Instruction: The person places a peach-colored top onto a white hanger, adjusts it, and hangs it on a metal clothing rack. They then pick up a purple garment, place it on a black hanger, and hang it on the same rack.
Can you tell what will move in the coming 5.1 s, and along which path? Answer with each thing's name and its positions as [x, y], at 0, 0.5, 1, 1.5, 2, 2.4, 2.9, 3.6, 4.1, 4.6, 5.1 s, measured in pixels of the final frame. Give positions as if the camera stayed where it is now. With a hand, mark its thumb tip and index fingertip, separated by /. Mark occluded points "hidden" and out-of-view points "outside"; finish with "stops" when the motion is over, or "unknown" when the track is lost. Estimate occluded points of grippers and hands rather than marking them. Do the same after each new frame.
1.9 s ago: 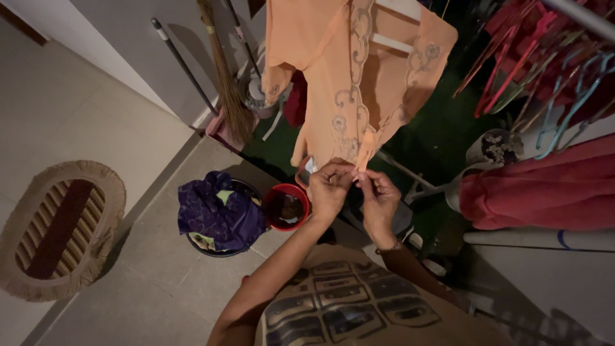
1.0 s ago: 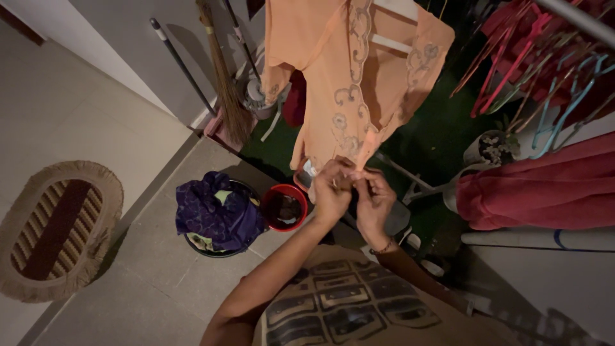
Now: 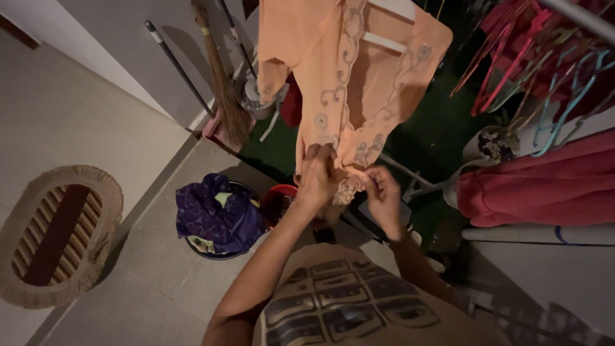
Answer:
peach embroidered top: [342, 85] [344, 88] [353, 84] stops
left hand: [342, 172]/[334, 156] [332, 170]/[332, 166] [352, 181]/[350, 175] [362, 182]/[356, 175] [365, 182]/[361, 177] [365, 182]/[363, 178] [361, 180]/[361, 177] [361, 180]/[360, 176] [362, 181]/[362, 180] [360, 183]/[353, 175] [350, 182]/[347, 179]
right hand: [366, 175]/[365, 176] [360, 181]/[362, 179] [360, 183]/[364, 180] [362, 184]/[365, 181] [368, 184]/[369, 180] [366, 185]/[368, 181] [369, 186]/[370, 182] [369, 185]/[371, 180] [365, 187]/[365, 181] [363, 185]/[362, 179] [368, 189]/[373, 186]

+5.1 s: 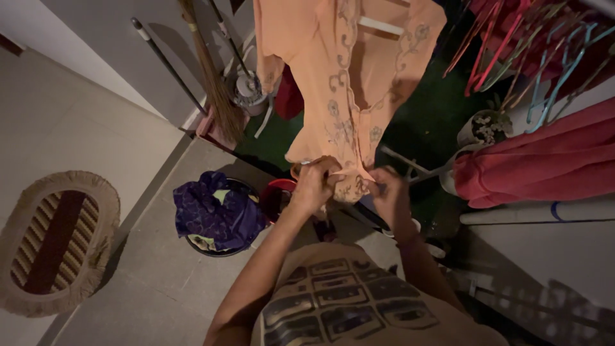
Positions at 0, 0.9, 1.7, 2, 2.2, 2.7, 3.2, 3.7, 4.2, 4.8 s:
peach embroidered top: [344, 77] [348, 75] [348, 77] [348, 77] [347, 78] [348, 80] [348, 79] [344, 85] [346, 86] [351, 87]
left hand: [344, 174]/[341, 171] [353, 178]/[353, 176] [355, 180]/[358, 178] [355, 181]/[357, 179] [357, 181]/[358, 179] [356, 181]/[359, 188] [352, 180]/[355, 180] [339, 181]/[338, 176] [330, 188]/[329, 187] [350, 191]/[346, 183]
right hand: [362, 180]/[368, 176] [357, 179]/[360, 179] [360, 181]/[363, 179] [361, 181]/[364, 179] [360, 182]/[363, 180] [359, 186]/[358, 186] [360, 180]/[362, 176] [361, 186]/[362, 183] [362, 195]/[361, 199] [355, 197]/[359, 195]

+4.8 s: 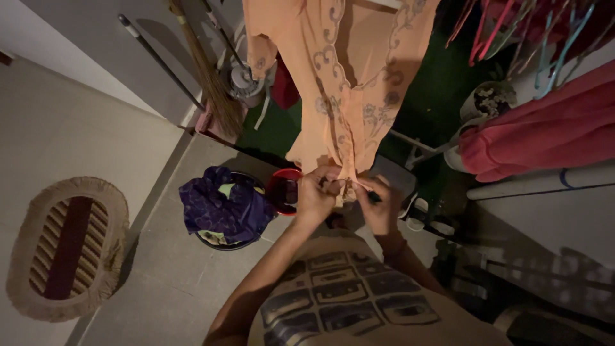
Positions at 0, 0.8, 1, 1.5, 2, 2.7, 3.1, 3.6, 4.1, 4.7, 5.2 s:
left hand: [345, 179]/[340, 171] [347, 182]/[342, 168] [347, 183]/[344, 169] [344, 185]/[343, 172] [342, 181]/[341, 173] [340, 185]/[335, 172] [328, 182]/[323, 169] [320, 183]/[320, 178] [342, 181]/[337, 170] [339, 178]/[331, 170] [341, 176]/[329, 173]

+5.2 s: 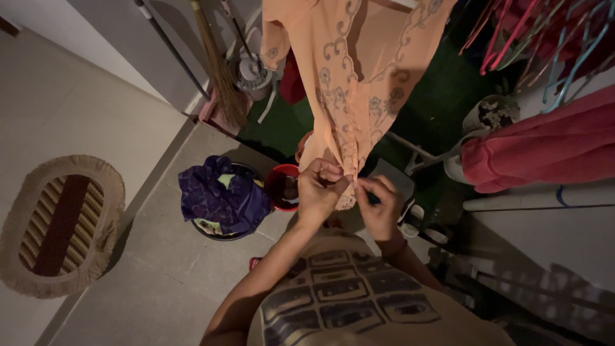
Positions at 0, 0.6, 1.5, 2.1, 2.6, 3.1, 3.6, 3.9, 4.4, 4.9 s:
right hand: [355, 183]/[355, 182] [352, 185]/[349, 181] [362, 174]/[364, 170] [365, 182]/[370, 181] [360, 182]/[363, 181] [358, 183]/[362, 184] [354, 185]/[356, 184] [354, 185]/[353, 184] [360, 179]/[361, 177] [362, 179]/[365, 177]

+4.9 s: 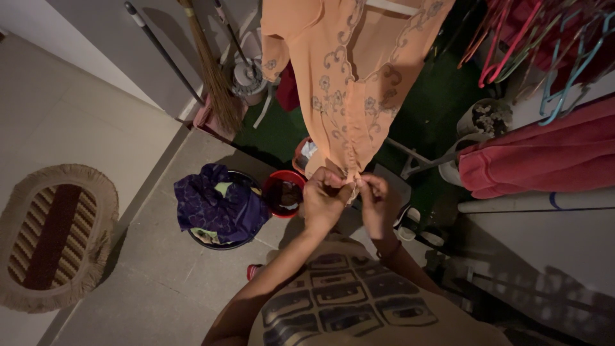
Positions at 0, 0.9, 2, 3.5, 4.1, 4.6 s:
peach embroidered top: [347, 73] [349, 75] [348, 23] [333, 64] [275, 131] [292, 154]
white plastic hanger: [394, 7] [394, 7] outside outside [333, 54] [327, 78]
left hand: [352, 186]/[342, 184] [347, 185]/[339, 182] [288, 29]/outside [287, 55]/[276, 61] [239, 133]/[238, 130] [240, 173]/[243, 167]
right hand: [358, 182]/[361, 180] [354, 185]/[352, 184] outside [386, 10]/outside [357, 71]/[350, 64] [330, 83]/[328, 78]

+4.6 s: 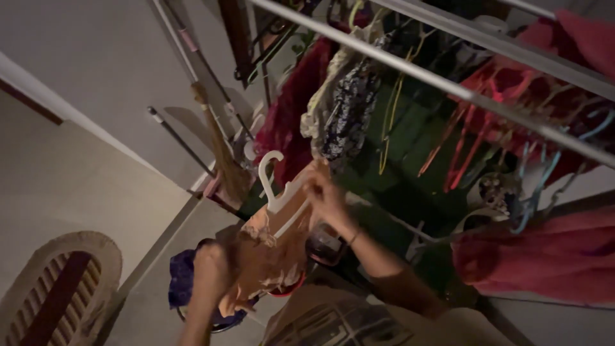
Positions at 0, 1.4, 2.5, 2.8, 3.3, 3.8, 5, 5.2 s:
peach embroidered top: [269, 248] [313, 235] [253, 208] [268, 211] [311, 206] [302, 184] [298, 157] [308, 176]
white plastic hanger: [285, 201] [333, 210] [276, 174] [293, 194] [328, 186] [311, 152] [309, 134] [323, 186]
dark red garment: [293, 111] [293, 111] [293, 111] [293, 111] [295, 109] [302, 78] [298, 80] [305, 70]
left hand: [221, 264]/[224, 258] [295, 328]/[301, 289] [235, 183]/[234, 165] [257, 151]/[257, 140] [301, 114]/[300, 108] [296, 88]/[289, 87] [292, 106]/[282, 92] [313, 94]/[312, 84]
right hand: [305, 186]/[305, 180] [307, 255]/[308, 245] [252, 205]/[258, 198] [272, 228]/[277, 219] [313, 233]/[309, 212] [303, 192]/[303, 175] [282, 174]/[293, 156] [302, 226]/[316, 202]

